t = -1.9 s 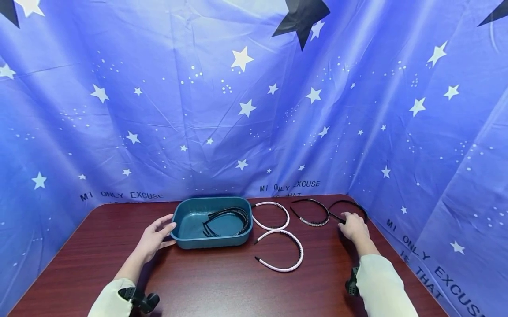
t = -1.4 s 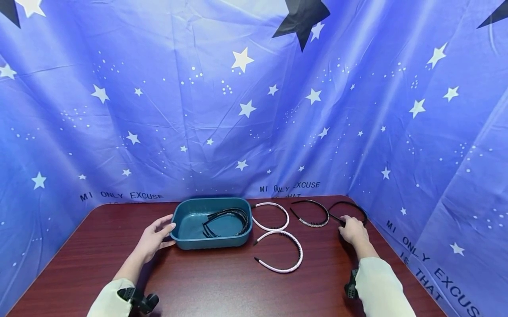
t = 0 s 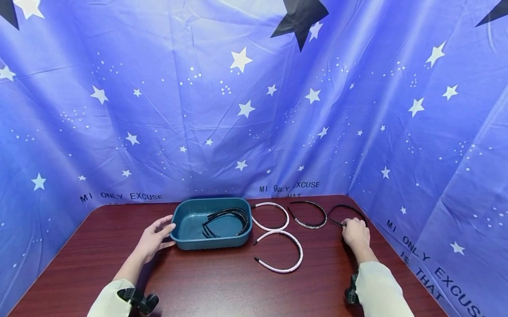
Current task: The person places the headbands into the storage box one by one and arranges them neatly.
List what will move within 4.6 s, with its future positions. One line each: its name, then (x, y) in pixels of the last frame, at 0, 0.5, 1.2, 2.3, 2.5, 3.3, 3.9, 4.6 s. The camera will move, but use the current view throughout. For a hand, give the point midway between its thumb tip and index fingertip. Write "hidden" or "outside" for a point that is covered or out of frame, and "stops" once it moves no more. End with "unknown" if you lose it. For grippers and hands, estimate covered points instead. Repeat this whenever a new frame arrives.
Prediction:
plain black headband: (347, 216) (349, 214) (348, 209) (335, 204) (330, 203) (312, 201) (303, 201) (288, 201)
right hand: (349, 227) (351, 222) (347, 215) (331, 211) (326, 209) (308, 209) (297, 210) (283, 211)

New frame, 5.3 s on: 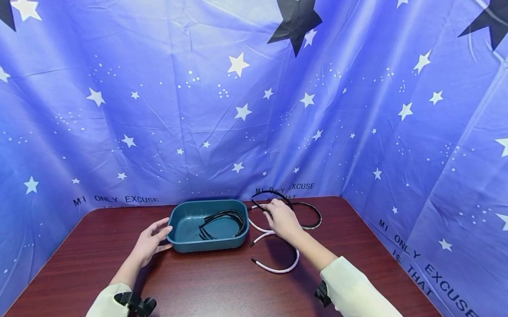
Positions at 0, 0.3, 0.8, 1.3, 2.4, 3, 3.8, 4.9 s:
plain black headband: (271, 203) (268, 204) (262, 206) (252, 206) (231, 209) (222, 213) (222, 217) (223, 220)
right hand: (266, 212) (264, 213) (257, 215) (247, 215) (225, 221) (217, 226) (217, 229) (214, 234)

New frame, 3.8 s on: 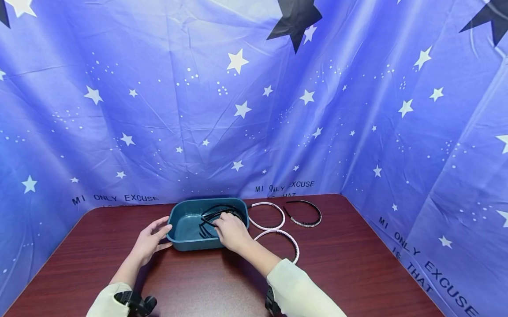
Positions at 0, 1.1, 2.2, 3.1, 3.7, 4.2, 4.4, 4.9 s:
right hand: (217, 227) (214, 232) (214, 233) (214, 231) (219, 224) (227, 218) (231, 215) (240, 213)

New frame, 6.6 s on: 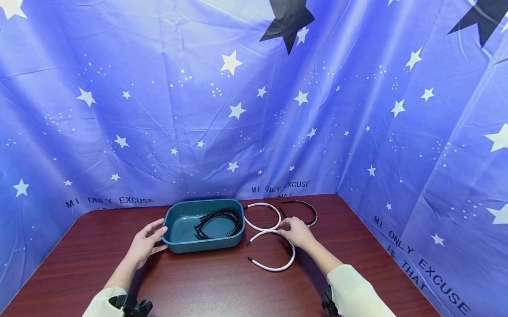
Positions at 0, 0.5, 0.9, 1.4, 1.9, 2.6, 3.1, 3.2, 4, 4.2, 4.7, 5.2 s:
white beaded headband: (272, 250) (272, 250) (272, 250) (272, 251) (272, 247) (274, 235) (274, 230) (274, 229) (269, 225) (268, 224) (264, 222) (259, 222)
right hand: (284, 231) (286, 238) (287, 239) (288, 239) (289, 234) (293, 224) (293, 221) (292, 221) (288, 215) (287, 215) (282, 211) (278, 211)

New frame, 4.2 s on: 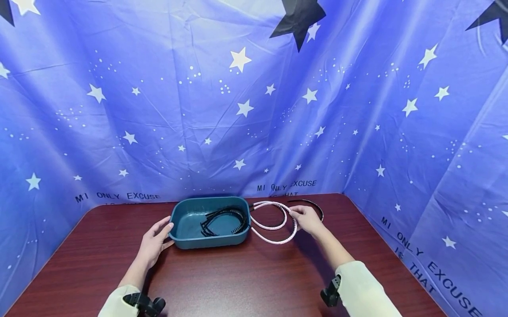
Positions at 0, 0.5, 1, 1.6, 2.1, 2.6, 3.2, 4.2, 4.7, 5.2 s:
white beaded headband: (275, 223) (270, 221) (265, 220) (259, 219) (255, 217) (251, 216) (245, 216) (238, 215) (234, 214) (230, 213)
right hand: (293, 214) (289, 210) (284, 210) (277, 208) (272, 206) (268, 203) (263, 203) (257, 202) (253, 200) (248, 200)

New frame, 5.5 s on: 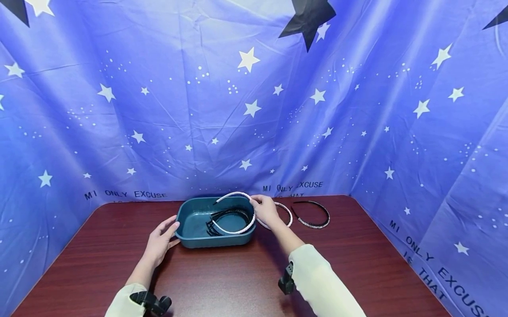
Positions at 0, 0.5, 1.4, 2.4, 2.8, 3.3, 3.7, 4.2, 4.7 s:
right hand: (253, 200) (250, 204) (249, 204) (246, 206) (249, 207) (249, 206) (256, 206) (269, 208) (283, 213)

